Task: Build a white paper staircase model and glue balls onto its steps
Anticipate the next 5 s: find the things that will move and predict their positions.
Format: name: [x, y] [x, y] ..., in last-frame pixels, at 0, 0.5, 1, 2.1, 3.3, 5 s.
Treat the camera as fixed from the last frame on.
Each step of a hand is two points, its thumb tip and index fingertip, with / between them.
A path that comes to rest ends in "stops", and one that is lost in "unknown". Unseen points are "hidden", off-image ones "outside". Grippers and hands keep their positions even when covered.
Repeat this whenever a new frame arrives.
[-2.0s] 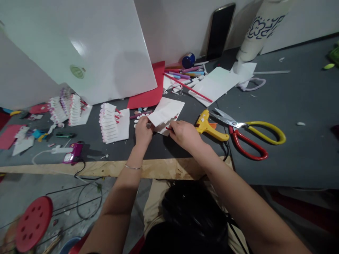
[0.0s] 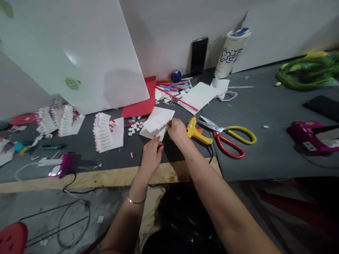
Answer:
short red straw piece: [161, 145] [162, 144] [162, 144] [162, 144] [161, 144] [172, 146]
left hand: [161, 147]/[164, 146] [161, 147]/[164, 147] [161, 148]/[164, 147] [162, 147]/[164, 147] [161, 147]/[164, 146] [173, 151]/[168, 152]

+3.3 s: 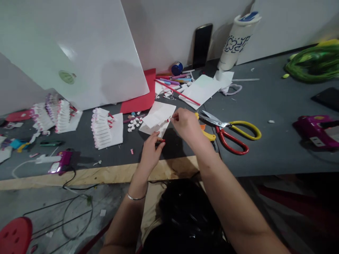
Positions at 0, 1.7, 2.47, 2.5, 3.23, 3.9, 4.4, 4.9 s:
red and yellow scissors: [228, 128] hidden [207, 161] [207, 161] [207, 159] [225, 140] [229, 137] [199, 135]
short red straw piece: [161, 140] [173, 143] [178, 144] [179, 144] [173, 139] [165, 129] [154, 129] [154, 128]
left hand: [162, 144]/[164, 142] [175, 147]/[169, 148] [180, 148]/[177, 151] [181, 148]/[178, 151] [172, 143]/[171, 143] [166, 132]/[166, 132] [154, 132]/[154, 132] [155, 129]/[155, 129]

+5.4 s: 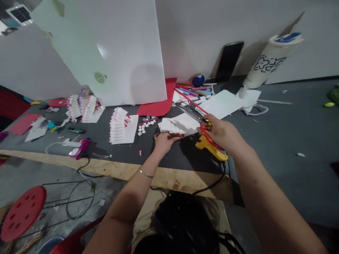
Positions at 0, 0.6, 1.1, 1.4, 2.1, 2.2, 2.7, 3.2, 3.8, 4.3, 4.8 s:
white paper staircase model: [179, 125] [185, 121] stops
red and yellow scissors: [204, 125] [212, 145] [210, 162] [209, 161] [210, 161] [210, 162] [210, 161] [211, 160] [210, 159] [210, 160] [209, 162]
short red straw piece: [175, 135] [179, 133] [178, 131] [178, 131] [178, 131] [178, 131] [178, 130] [178, 130] [179, 139] [179, 142] [179, 145]
left hand: [177, 137]/[178, 137] [178, 135]/[180, 134] [179, 133]/[179, 133] [178, 133]/[179, 133] [178, 133]/[179, 133] [178, 133]/[179, 133] [178, 133]/[179, 133] [178, 133]/[179, 133] [176, 140]/[179, 140] [177, 144]/[181, 144] [177, 145]/[181, 146]
right hand: [199, 129]/[201, 122] [207, 148]/[211, 140] [208, 166]/[209, 157] [209, 165]/[209, 157] [209, 166]/[211, 158] [209, 166]/[211, 158] [209, 167]/[211, 160] [208, 165]/[211, 157] [206, 163]/[210, 153] [206, 165]/[210, 154] [207, 167]/[208, 155]

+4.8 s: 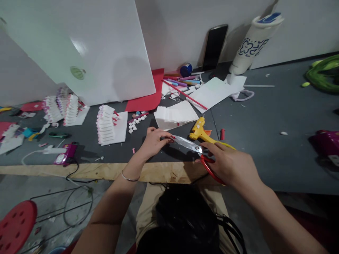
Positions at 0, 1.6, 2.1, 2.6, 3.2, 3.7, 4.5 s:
red and yellow scissors: [203, 152] hidden hidden [244, 133] [240, 131] [245, 136] [245, 136]
yellow glue gun: [200, 131] [200, 131] [200, 131] [200, 131] [200, 131] [199, 131] [196, 144]
short red straw piece: [172, 138] [168, 127] [169, 125] [169, 124] [169, 124] [169, 124] [169, 132]
left hand: [170, 139]/[174, 140] [169, 130]/[170, 129] [170, 127]/[170, 127] [169, 126]/[170, 125] [170, 126]/[170, 126] [170, 127]/[170, 127] [169, 136]/[171, 131]

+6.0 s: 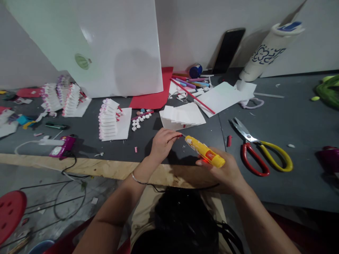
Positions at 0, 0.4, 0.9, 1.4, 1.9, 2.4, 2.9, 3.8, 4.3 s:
yellow glue gun: [204, 152] [205, 152] [204, 153] [202, 155] [201, 157] [201, 158] [201, 158] [202, 159] [214, 143]
short red straw piece: [180, 135] [179, 136] [179, 135] [174, 128] [176, 130] [177, 131] [177, 131] [176, 130] [170, 128]
left hand: [178, 137]/[182, 136] [178, 137]/[182, 135] [178, 137]/[182, 135] [177, 132]/[175, 130] [179, 132]/[177, 134] [180, 132]/[178, 134] [180, 132]/[178, 134] [179, 133]/[177, 134] [175, 131]/[172, 131]

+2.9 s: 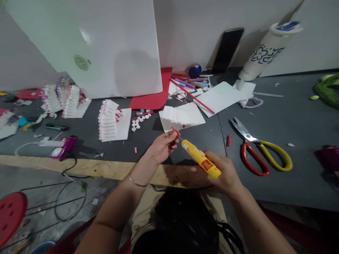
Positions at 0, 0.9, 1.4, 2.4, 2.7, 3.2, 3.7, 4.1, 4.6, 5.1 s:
yellow glue gun: [201, 158] [201, 159] [214, 143] [210, 130] [212, 131] [216, 133] stops
short red straw piece: [176, 131] [175, 131] [169, 128] [174, 125] stops
left hand: [179, 133]/[178, 134] [179, 133]/[176, 134] [175, 132]/[172, 131] [177, 128]/[175, 128] stops
right hand: [192, 165]/[202, 167] [193, 165]/[204, 169] [202, 153]/[214, 147] [206, 136]/[213, 123] [195, 125]/[188, 116] [183, 122]/[176, 119] stops

